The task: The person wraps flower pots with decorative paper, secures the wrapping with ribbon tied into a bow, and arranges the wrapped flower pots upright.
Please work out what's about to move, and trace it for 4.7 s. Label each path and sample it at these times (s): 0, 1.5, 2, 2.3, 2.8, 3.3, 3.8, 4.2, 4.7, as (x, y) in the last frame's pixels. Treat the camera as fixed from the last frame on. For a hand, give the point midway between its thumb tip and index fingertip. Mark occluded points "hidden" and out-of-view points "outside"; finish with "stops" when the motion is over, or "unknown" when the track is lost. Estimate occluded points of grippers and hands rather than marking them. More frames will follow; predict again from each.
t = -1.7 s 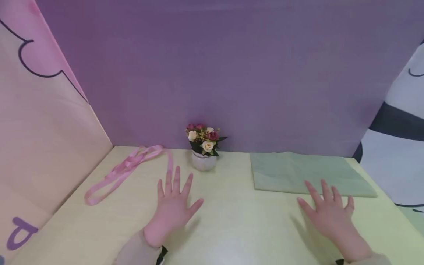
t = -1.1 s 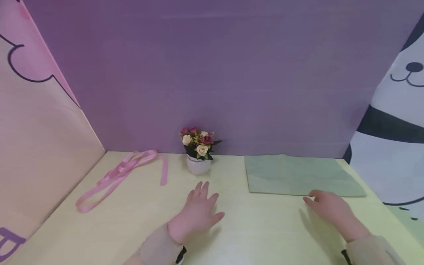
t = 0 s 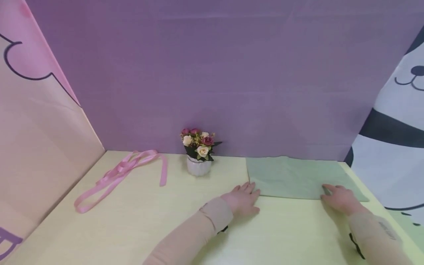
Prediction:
green and tan wrapping paper: (301, 178) (302, 187) (302, 191) (301, 192) (301, 196) (302, 198) (303, 202) (301, 205) (302, 206)
left hand: (262, 200) (249, 192) (245, 186) (252, 190) unknown

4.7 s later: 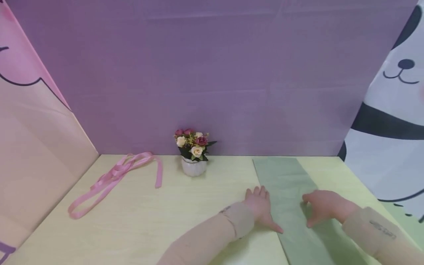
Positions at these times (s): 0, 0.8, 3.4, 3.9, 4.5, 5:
green and tan wrapping paper: (296, 202) (297, 205) (303, 215) (284, 209) (268, 207) (265, 207)
left hand: (276, 210) (274, 209) (275, 163) (260, 163) (226, 174) (208, 193)

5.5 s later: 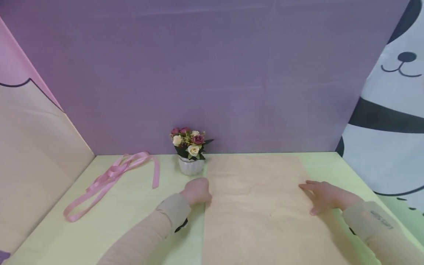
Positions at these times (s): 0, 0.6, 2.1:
left hand: (207, 196) (228, 201) (223, 199)

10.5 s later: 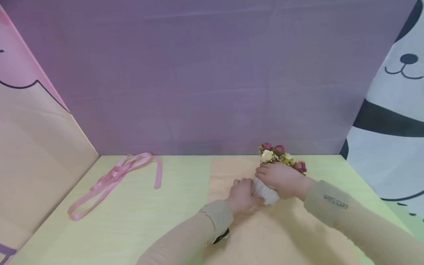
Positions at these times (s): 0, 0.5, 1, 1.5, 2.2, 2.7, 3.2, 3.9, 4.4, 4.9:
white pot of roses: (274, 176) (292, 175) (298, 180) stops
left hand: (261, 192) (272, 182) (284, 177) (285, 178) (263, 168) (226, 166) (208, 172) (207, 172) (216, 181) (220, 175)
right hand: (266, 181) (284, 180) (295, 180) (295, 181) (293, 181) (291, 181) stops

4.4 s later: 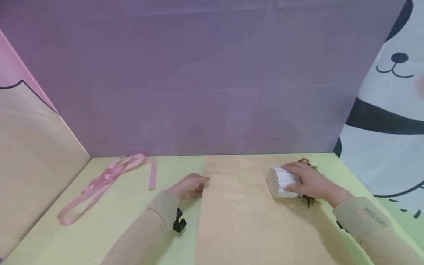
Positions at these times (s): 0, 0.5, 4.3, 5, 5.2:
green and tan wrapping paper: (261, 207) (261, 207) (306, 204) (302, 201) (302, 202)
left hand: (211, 182) (215, 175) (288, 177) stops
right hand: (284, 178) (284, 177) (315, 144) (289, 167) (284, 166)

